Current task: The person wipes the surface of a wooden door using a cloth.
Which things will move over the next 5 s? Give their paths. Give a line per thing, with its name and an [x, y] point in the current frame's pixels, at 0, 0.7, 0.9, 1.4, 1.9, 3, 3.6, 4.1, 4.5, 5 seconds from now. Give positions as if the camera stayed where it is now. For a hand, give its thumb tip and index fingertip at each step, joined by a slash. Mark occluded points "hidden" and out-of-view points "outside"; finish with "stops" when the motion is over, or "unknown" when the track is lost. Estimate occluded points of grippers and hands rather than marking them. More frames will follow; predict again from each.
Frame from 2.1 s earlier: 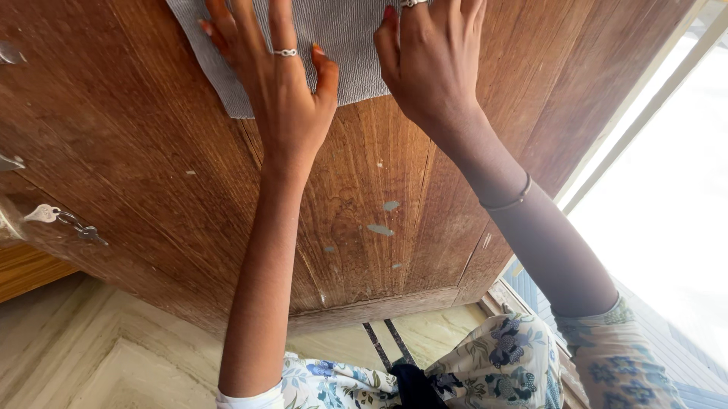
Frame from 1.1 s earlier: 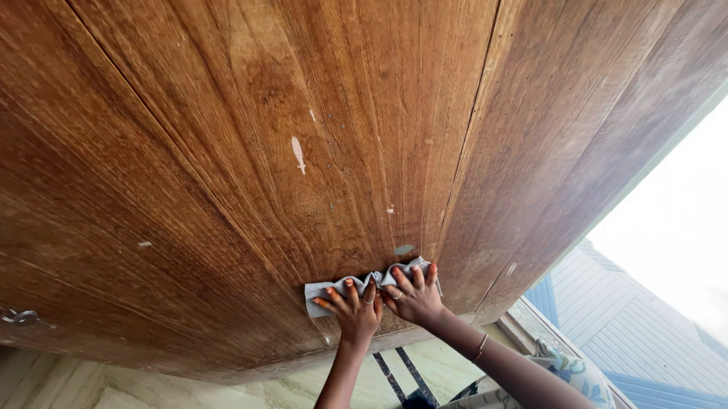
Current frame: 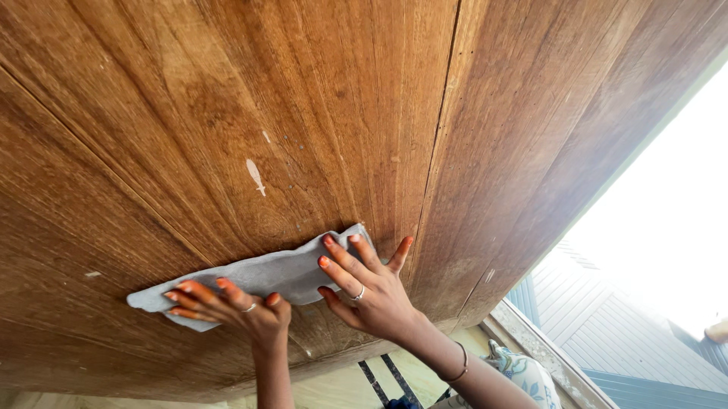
grey ribbed cloth: [262, 278] [290, 276] [350, 258] [485, 223] [491, 223] [402, 262] [517, 215] [374, 283] [479, 229] [460, 239]
left hand: [271, 300]/[220, 281] [296, 279]/[244, 269] [362, 280]/[316, 259] [444, 288]/[424, 252] [444, 278]/[433, 251] [245, 291]/[203, 278] [246, 294]/[204, 287] stops
right hand: [322, 295]/[320, 259] [357, 273]/[368, 239] [412, 248]/[440, 221] [530, 194]/[575, 177] [522, 199]/[570, 178] [384, 282]/[380, 281] [540, 192]/[576, 167] [363, 296]/[336, 294] [464, 223]/[486, 197] [420, 241]/[453, 215]

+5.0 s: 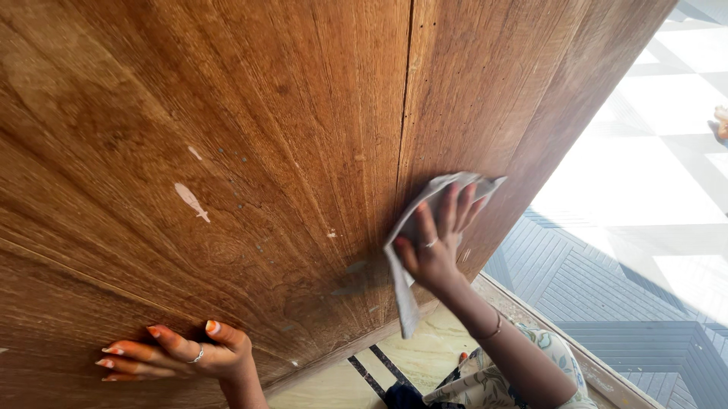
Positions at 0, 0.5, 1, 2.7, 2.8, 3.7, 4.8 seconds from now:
grey ribbed cloth: [432, 227] [391, 257] [482, 117] [494, 141] [485, 158] [468, 196] [407, 152]
left hand: [206, 326]/[151, 329] [204, 328]/[148, 330] [207, 317]/[158, 315] unknown
right hand: [391, 235]/[423, 204] [359, 277]/[355, 259] [501, 70]/[546, 13] [487, 124]/[525, 63] [479, 144]/[515, 89] [459, 183]/[488, 141] [358, 167]/[371, 106]

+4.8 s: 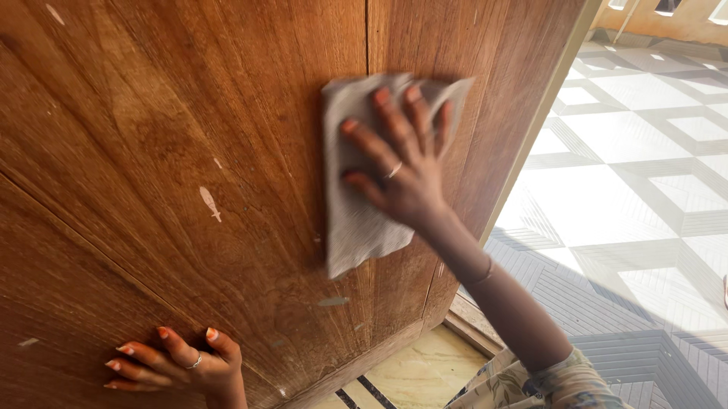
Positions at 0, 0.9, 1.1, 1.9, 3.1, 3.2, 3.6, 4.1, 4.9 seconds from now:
grey ribbed cloth: [381, 165] [415, 287] [398, 282] [363, 237] [295, 141] [306, 207] [333, 322] [339, 327] [340, 324]
left hand: [206, 333]/[161, 327] [204, 329]/[160, 324] [201, 328]/[155, 323] [363, 295]/[322, 268] [306, 171]/[254, 120] [322, 231]/[286, 201] [349, 330]/[338, 320] [359, 341]/[342, 323] [357, 344]/[344, 327]
right hand: [342, 179]/[351, 129] [394, 274]/[424, 250] [378, 279]/[396, 250] [381, 227]/[442, 162] [326, 162]/[344, 86] [331, 221]/[339, 165] [347, 321]/[341, 305] [357, 333]/[348, 318] [359, 331]/[349, 317]

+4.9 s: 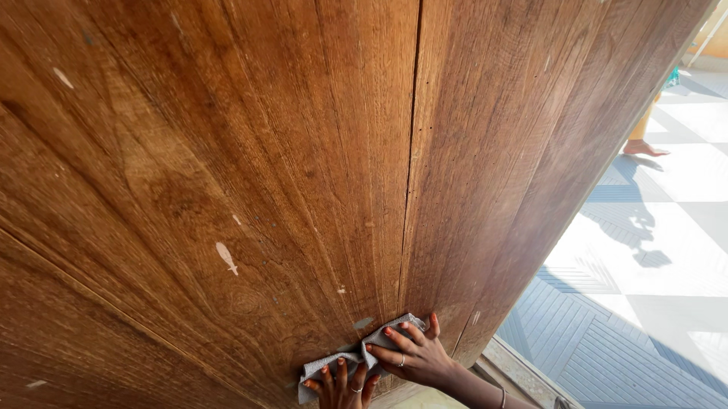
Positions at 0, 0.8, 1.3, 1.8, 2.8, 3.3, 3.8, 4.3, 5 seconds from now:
grey ribbed cloth: [359, 354] [513, 247] [505, 250] [465, 268] [291, 235] [518, 80] [482, 307] [382, 236] [459, 247]
left hand: [376, 377]/[363, 358] [340, 361]/[311, 335] [308, 349]/[278, 331] [296, 341]/[259, 327] [299, 336]/[242, 337] [303, 339]/[253, 329] [302, 342]/[259, 328] [295, 352]/[269, 339] [290, 352]/[267, 337]
right hand: [379, 365]/[369, 350] [514, 233]/[522, 218] [457, 259]/[471, 244] [473, 244]/[498, 228] [248, 293]/[213, 244] outside [478, 282]/[526, 258] [340, 260]/[336, 217] [461, 229]/[496, 195]

